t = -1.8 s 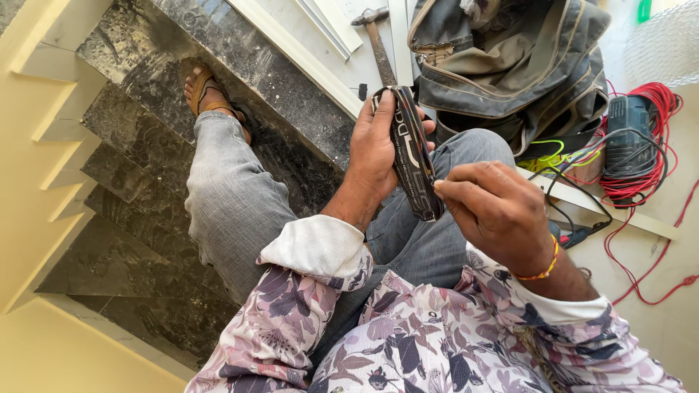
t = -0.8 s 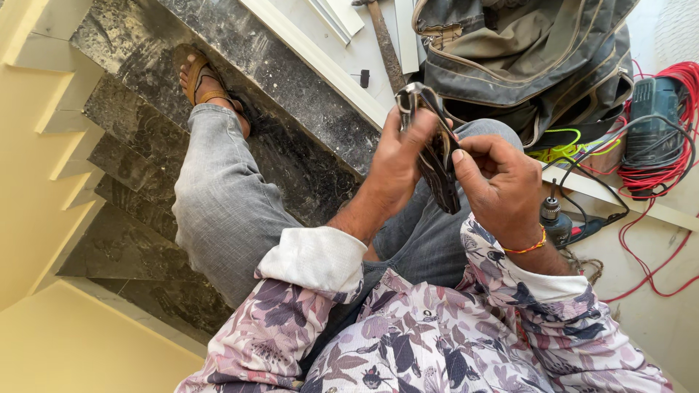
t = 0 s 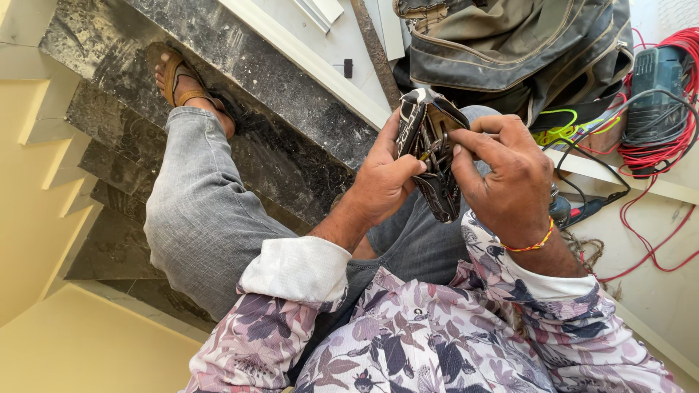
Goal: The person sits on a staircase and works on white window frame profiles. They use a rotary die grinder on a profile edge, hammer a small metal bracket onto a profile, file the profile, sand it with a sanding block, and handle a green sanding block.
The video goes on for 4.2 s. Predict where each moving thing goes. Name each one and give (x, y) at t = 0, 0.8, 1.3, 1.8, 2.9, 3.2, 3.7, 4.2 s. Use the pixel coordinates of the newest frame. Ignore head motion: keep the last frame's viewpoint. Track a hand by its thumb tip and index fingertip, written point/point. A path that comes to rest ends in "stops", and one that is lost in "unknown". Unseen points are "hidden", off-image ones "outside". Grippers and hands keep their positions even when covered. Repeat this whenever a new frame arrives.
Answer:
black zip pouch with white lettering: (433, 153) (423, 152) (411, 140) (409, 143) (425, 143) (412, 140) outside hidden
short silver drill bit: hidden hidden (488, 107) (409, 176) hidden hidden hidden hidden
left hand: (420, 164)/(416, 101) (417, 162)/(416, 109) (381, 115)/(417, 106) (387, 119)/(404, 107) (423, 139)/(418, 115) (416, 122)/(410, 100) (446, 109)/(430, 83) (439, 127)/(428, 101)
right hand: (459, 146)/(455, 130) (424, 128)/(428, 120) (502, 106)/(492, 101) (398, 203)/(413, 172) (469, 96)/(481, 93) (416, 126)/(411, 118) (564, 2)/outside (604, 170)/(592, 181)

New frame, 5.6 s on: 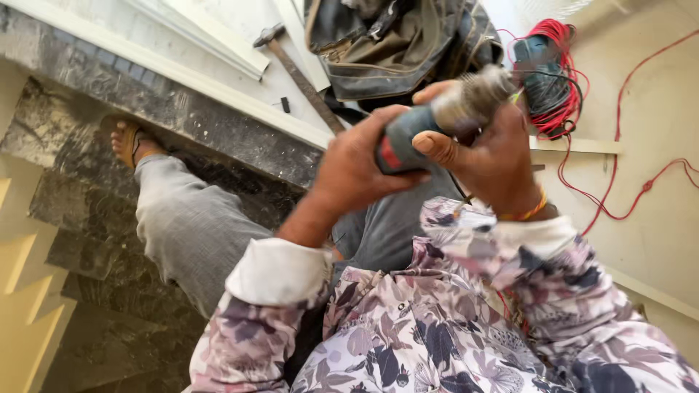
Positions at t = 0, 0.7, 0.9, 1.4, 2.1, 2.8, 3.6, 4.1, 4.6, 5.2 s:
blue corded drill with red trigger: (431, 131) (358, 126) (364, 124) (382, 151) (361, 169) (381, 179) (371, 173) (358, 176) (421, 146) (406, 136)
long dark drill bit: (537, 63) (404, 14) (430, 24) (400, 23) (330, 62) (398, 80) (385, 60) (239, 6) (292, 110) (294, 56)
left hand: (430, 172)/(410, 99) (357, 170)/(360, 96) (367, 163)/(366, 93) (364, 180)/(390, 126) (350, 119)/(337, 114) (374, 141)/(363, 121) (378, 93)/(357, 97) (238, 14)/outside (288, 94)/(296, 96) (354, 38)/(364, 5)
right hand: (423, 145)/(434, 104) (459, 184)/(452, 170) (508, 225)/(509, 214) (426, 207)/(388, 228) (374, 205)/(356, 209) (361, 223)/(343, 210) (360, 228)/(354, 211) (362, 234)/(353, 207) (391, 192)/(390, 185) (385, 183)/(384, 168)

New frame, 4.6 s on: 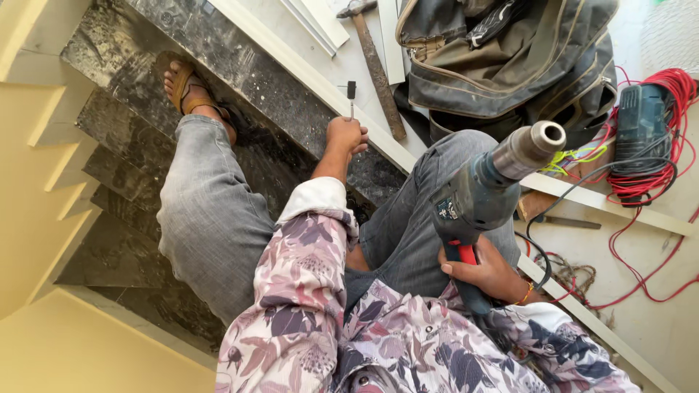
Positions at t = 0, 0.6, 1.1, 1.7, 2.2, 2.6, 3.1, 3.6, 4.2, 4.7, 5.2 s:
blue corded drill with red trigger: (478, 196) (471, 184) (446, 253) (427, 265) (424, 262) (441, 258) (433, 262) (431, 241) (432, 236) (427, 244) (426, 240)
long dark drill bit: (352, 110) (377, 77) (346, 88) stops
short silver drill bit: hidden hidden hidden (502, 208) (443, 180) (464, 204) (446, 222) (434, 219) (419, 216) (411, 210) (406, 207)
left hand: (360, 114)/(366, 116) (478, 151)/(496, 101) (468, 249)/(455, 221) (464, 256)/(460, 221) (455, 241)/(452, 215) (475, 269)/(464, 247) (462, 298)/(448, 268) (410, 163)/(435, 150) (421, 239)/(444, 243) (418, 223)/(430, 219) (415, 224)/(426, 209)
right hand: (444, 268)/(444, 256) (440, 255)/(441, 233) (452, 301)/(460, 255) (530, 220)/(517, 208) (490, 212)/(490, 170) (422, 275)/(439, 257) (418, 273)/(422, 256) (425, 282)/(424, 272) (423, 274)/(421, 267) (424, 269)/(420, 256) (419, 271)/(411, 250)

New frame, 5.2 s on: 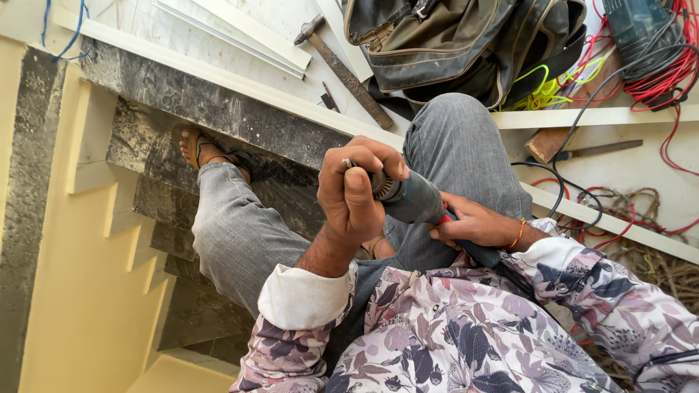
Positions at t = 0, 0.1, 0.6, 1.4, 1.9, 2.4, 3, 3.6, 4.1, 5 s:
blue corded drill with red trigger: (413, 199) (414, 197) (414, 196) (412, 192) (414, 190) (421, 179) (447, 201) outside (372, 17) (397, 135)
short silver drill bit: (348, 164) (347, 164) (346, 163) (350, 167) (376, 139) (404, 105) (405, 136) (287, 76) (232, 48) (323, 108)
short white grooved frame profile: (235, 31) (235, 31) (235, 31) (235, 31) (235, 31) (235, 31) (235, 31) (235, 31) (176, 31) (159, 12)
left hand: (356, 174)/(372, 162) (356, 174)/(372, 162) (354, 174)/(370, 156) (397, 207)/(369, 126) (420, 165)/(407, 154) (426, 134)/(410, 135) (460, 181)/(445, 171) (136, 112)/(101, 56) (196, 59)/outside (188, 8)/outside
right hand: (434, 235)/(422, 218) (435, 234)/(422, 217) (436, 234)/(423, 215) (436, 233)/(422, 215) (436, 223)/(427, 209) (430, 223)/(425, 213) (497, 184)/(440, 216) outside (402, 25)/(443, 22) (401, 136)/(439, 103)

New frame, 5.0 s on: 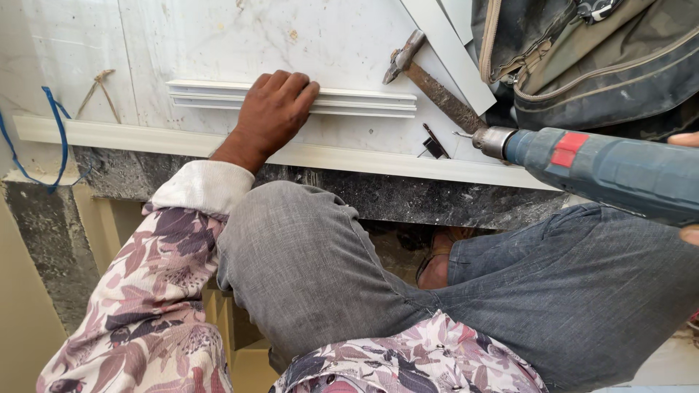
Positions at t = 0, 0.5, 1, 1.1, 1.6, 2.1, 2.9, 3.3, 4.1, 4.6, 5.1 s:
blue corded drill with red trigger: (606, 172) (556, 135) (543, 118) (541, 119) (504, 116) (513, 97) (519, 85) (523, 78) (512, 68) (511, 74) (505, 59)
short silver drill bit: (463, 135) (421, 107) (413, 97) (412, 97) (401, 82) (406, 72) (407, 65) (408, 68) (400, 66) (404, 69) (404, 61)
short white grooved frame profile: (293, 98) (290, 99) (283, 92) (283, 90) (281, 79) (281, 70) (267, 59) (261, 63) (266, 63) (257, 60) (247, 58)
left hand: (333, 82)/(343, 58) (357, 106)/(333, 61) (347, 95)/(323, 49) (346, 94)/(321, 46) (335, 63)/(310, 27) (316, 34)/(299, 15) outside (299, 17)/outside (293, 22)/outside unknown
right hand: (630, 183)/(673, 127) (584, 190)/(589, 101) (582, 168)/(580, 83) (579, 171)/(575, 84) (571, 167)/(513, 76) (613, 162)/(513, 67) (621, 156)/(514, 61) (622, 126)/(516, 50) (598, 111)/(485, 60) (607, 111)/(488, 61) (611, 95)/(487, 53)

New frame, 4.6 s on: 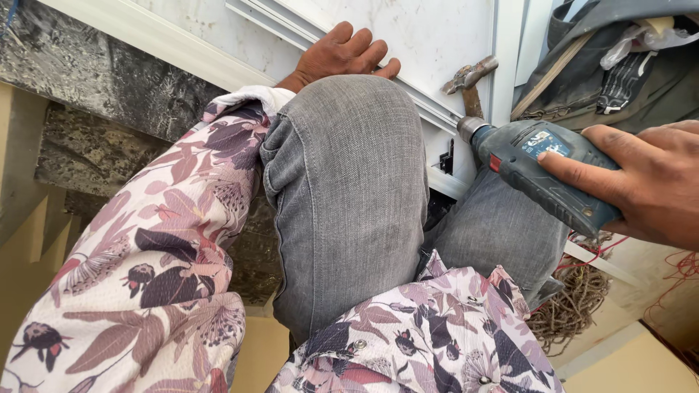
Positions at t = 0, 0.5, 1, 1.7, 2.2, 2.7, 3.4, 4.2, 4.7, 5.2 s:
blue corded drill with red trigger: (542, 171) (537, 156) (538, 155) (540, 151) (547, 144) (546, 143) (543, 146) (568, 186) (544, 183) (538, 185)
short silver drill bit: (453, 120) (451, 111) (455, 110) (461, 103) hidden hidden hidden (477, 125) (463, 122) (463, 122)
short white grooved frame profile: (338, 54) (331, 49) (351, 47) (363, 33) (366, 32) (366, 30) (375, 28) hidden hidden (394, 47)
right hand: (593, 227)/(532, 155) (596, 216)/(528, 146) (609, 221)/(534, 150) (584, 211)/(532, 145) (604, 194)/(539, 143) (610, 204)/(539, 147) (596, 186)/(538, 145) (607, 245)/(598, 164) (585, 239)/(570, 163) (584, 248)/(563, 170)

